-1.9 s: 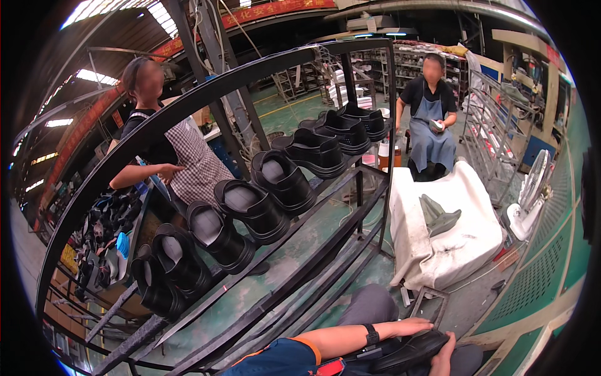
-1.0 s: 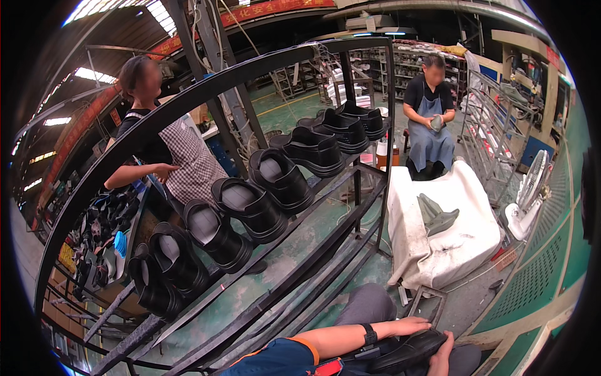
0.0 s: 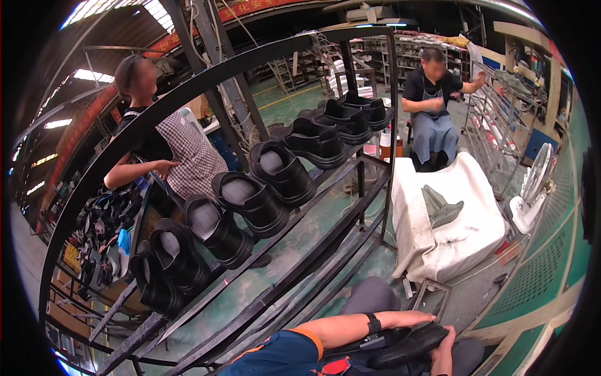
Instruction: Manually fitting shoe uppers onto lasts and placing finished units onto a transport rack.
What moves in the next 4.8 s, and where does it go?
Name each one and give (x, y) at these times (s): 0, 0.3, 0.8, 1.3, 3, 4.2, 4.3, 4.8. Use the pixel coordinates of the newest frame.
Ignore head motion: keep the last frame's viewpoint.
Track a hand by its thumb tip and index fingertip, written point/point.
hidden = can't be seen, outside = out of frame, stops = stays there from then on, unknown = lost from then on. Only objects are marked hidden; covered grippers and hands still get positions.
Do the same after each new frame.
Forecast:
black leather shoe: (409, 346) (406, 341) (410, 342) (407, 347) (406, 328) (409, 284) (404, 281) (109, 304)
green shoe last: hidden hidden hidden hidden (426, 335) (442, 211) stops
left hand: (435, 317)/(434, 320) (436, 308)/(435, 321) (441, 297)/(443, 305) (439, 305)/(441, 314) (378, 343)/(403, 314) (407, 333)/(398, 307) (395, 331)/(376, 314) (129, 314)/(119, 323)
right hand: (448, 324)/(436, 325) (447, 305)/(439, 306) (448, 311)/(437, 310) (442, 316)/(432, 318) (450, 311)/(435, 314) (414, 307)/(423, 280) (426, 319)/(433, 278) (466, 285)/(458, 276)

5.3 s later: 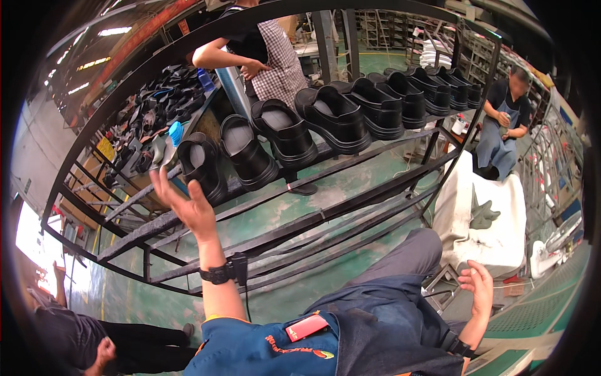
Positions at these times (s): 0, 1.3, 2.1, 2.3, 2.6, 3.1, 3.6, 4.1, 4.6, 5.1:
black leather shoe: hidden hidden hidden (504, 289) (444, 299) (433, 309) (427, 312) (425, 313) (426, 304) (422, 306)
left hand: (189, 186)/(167, 170) (446, 254)/(445, 251) (509, 315)/(550, 267) (473, 315)/(502, 275) (451, 282)/(454, 295) (446, 294)/(443, 304) (460, 285)/(453, 291) (464, 285)/(455, 303) (462, 277)/(458, 290) (462, 286)/(460, 297)

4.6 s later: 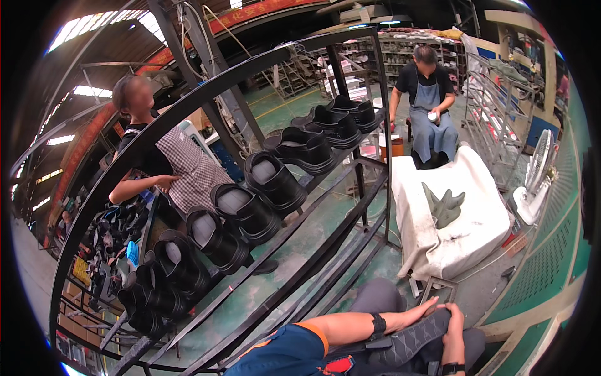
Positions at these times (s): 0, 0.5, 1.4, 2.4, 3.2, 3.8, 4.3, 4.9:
black leather shoe: (411, 339) (406, 345) (408, 344) (416, 339) (417, 340) (414, 339) (432, 320) (332, 297)
green shoe last: hidden hidden hidden hidden hidden hidden (453, 341) (467, 213)
left hand: (438, 299)/(443, 307) (443, 307)/(446, 317) (442, 300)/(447, 308) (405, 333)/(417, 345) (396, 348)/(414, 351) (397, 344)/(413, 350) (378, 348)/(414, 314) (305, 327)/(331, 296)
right hand: (452, 306)/(441, 308) (450, 311)/(437, 315) (454, 307)/(441, 310) (465, 295)/(450, 298) (460, 296)/(449, 300) (465, 295)/(458, 292) (454, 319)/(434, 319) (464, 245)/(450, 244)

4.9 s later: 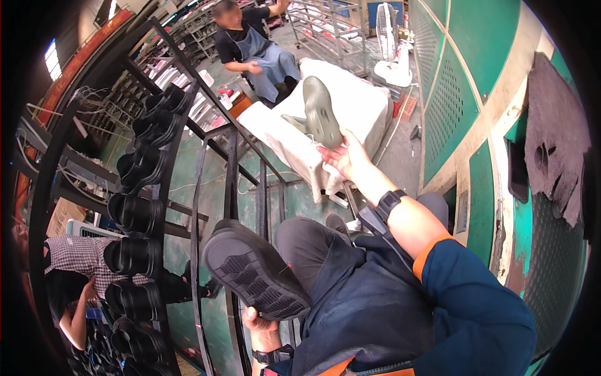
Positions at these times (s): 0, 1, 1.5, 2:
black leather shoe: (254, 271) (301, 204) (143, 369) outside
left hand: (254, 312)/(255, 270) (342, 245)/(322, 241) outside outside
right hand: (338, 140)/(325, 147) (340, 210)/(319, 187) (357, 178)/(336, 172) (388, 131)/(373, 128)

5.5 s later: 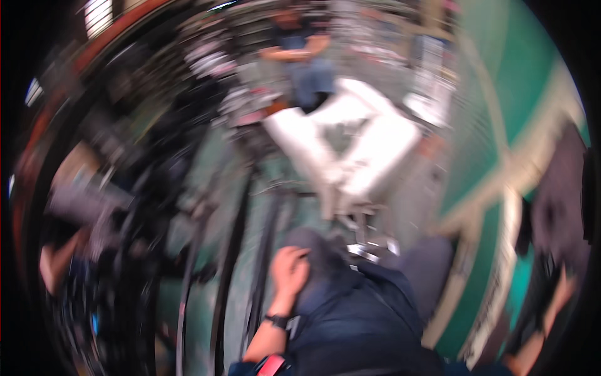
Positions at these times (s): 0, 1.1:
left hand: (297, 263)/(300, 254) (289, 257)/(285, 250)

